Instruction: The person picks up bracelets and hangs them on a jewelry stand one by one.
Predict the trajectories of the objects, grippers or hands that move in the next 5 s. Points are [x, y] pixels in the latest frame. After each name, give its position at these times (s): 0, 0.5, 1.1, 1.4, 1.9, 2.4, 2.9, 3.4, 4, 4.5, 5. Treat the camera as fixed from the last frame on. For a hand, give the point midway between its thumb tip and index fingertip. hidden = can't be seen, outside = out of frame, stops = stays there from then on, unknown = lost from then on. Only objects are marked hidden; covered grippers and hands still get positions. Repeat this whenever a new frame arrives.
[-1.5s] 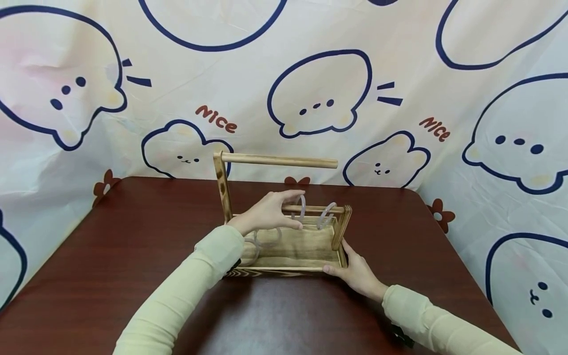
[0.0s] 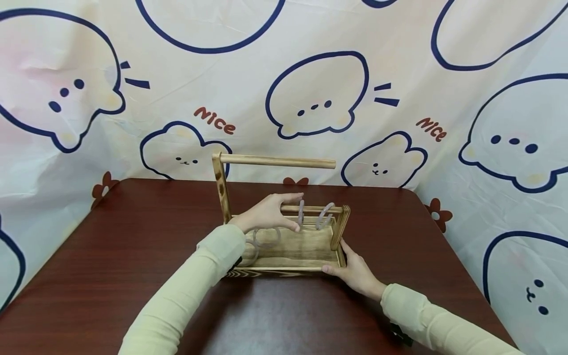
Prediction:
left hand: [298, 211] [288, 207] [265, 215] [255, 229] [241, 239] [220, 232] [215, 237] [218, 246] [220, 249] stops
right hand: [325, 249] [325, 249] [326, 247] [331, 242] [338, 251] [330, 254] [312, 250] [296, 243] [276, 240] [262, 238] [256, 236]

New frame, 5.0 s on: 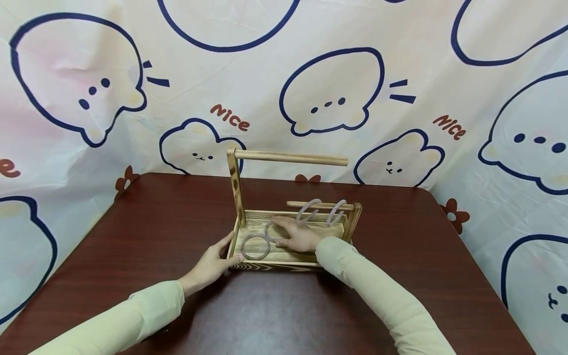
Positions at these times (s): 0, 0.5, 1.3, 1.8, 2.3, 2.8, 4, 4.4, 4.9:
translucent lilac bangle: [277, 232] [281, 234] [281, 236] [281, 238] [279, 237] [269, 240] [255, 223] [268, 212] [292, 199]
right hand: [267, 231] [270, 233] [270, 235] [270, 236] [267, 234] [255, 238] [244, 220] [257, 210] [282, 196]

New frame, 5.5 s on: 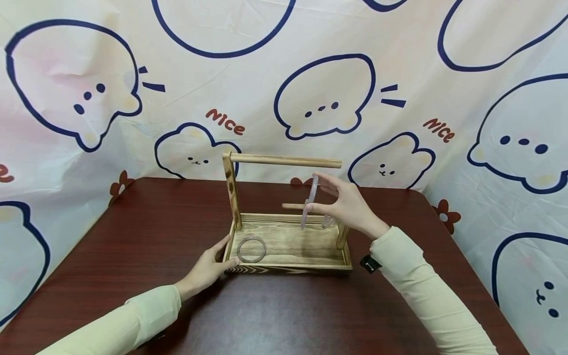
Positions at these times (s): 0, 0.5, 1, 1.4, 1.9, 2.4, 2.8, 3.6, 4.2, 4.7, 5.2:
translucent lilac bangle: [313, 191] [327, 189] [338, 186] [342, 180] [345, 171] [341, 164] [334, 160] [312, 156] [301, 152] [289, 155] [276, 155]
right hand: [303, 190] [318, 187] [329, 184] [335, 178] [337, 169] [331, 163] [324, 158] [302, 156] [291, 151] [278, 154] [266, 156]

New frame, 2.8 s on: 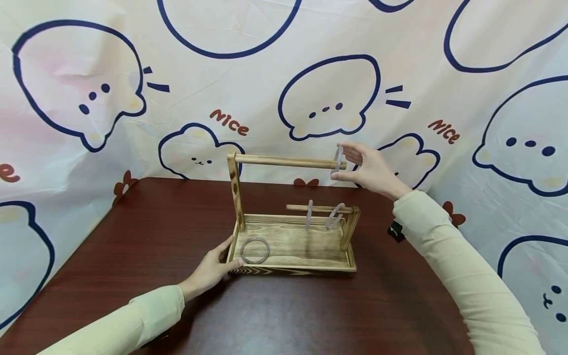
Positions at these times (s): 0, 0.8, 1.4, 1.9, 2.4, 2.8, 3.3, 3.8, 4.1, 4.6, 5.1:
translucent lilac bangle: [339, 161] [317, 157] [305, 153] [293, 155] [281, 156] [275, 160] [271, 166] stops
right hand: [328, 159] [307, 157] [296, 152] [283, 155] [271, 157] [265, 160] [261, 164] [261, 167] [261, 166] [260, 163] [265, 151]

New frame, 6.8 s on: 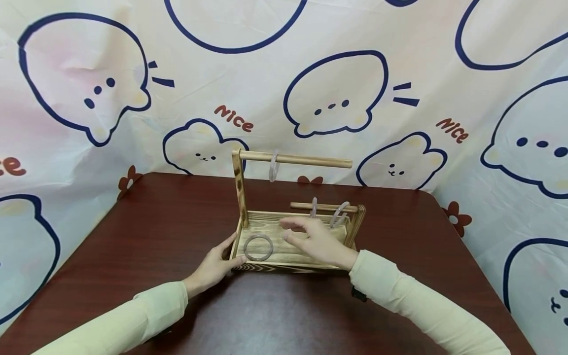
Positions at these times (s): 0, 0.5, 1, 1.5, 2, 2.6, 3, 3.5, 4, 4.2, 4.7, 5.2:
translucent lilac bangle: [259, 248] [259, 248] [259, 248] [258, 248] [256, 247] [257, 244] [256, 244] [256, 245] [254, 236] [253, 231] [254, 226] [257, 227]
right hand: [274, 229] [262, 240] [257, 243] [252, 245] [249, 245] [247, 243] [246, 244] [247, 245] [244, 234] [243, 232] [243, 226] [245, 225]

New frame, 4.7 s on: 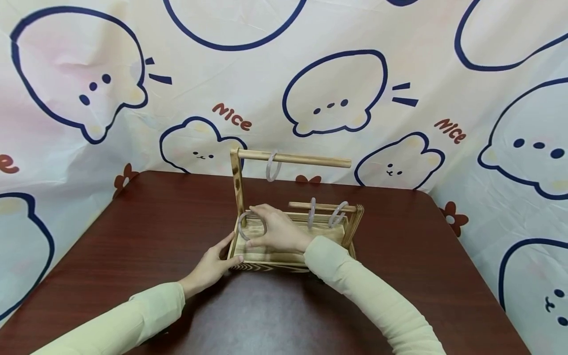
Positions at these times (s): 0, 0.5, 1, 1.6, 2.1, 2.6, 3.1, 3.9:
translucent lilac bangle: [252, 226] [255, 227] [252, 232] [268, 225] [298, 207] [331, 191] [352, 186] [356, 169]
right hand: [241, 225] [243, 225] [242, 230] [258, 222] [288, 205] [321, 188] [345, 184] [347, 166]

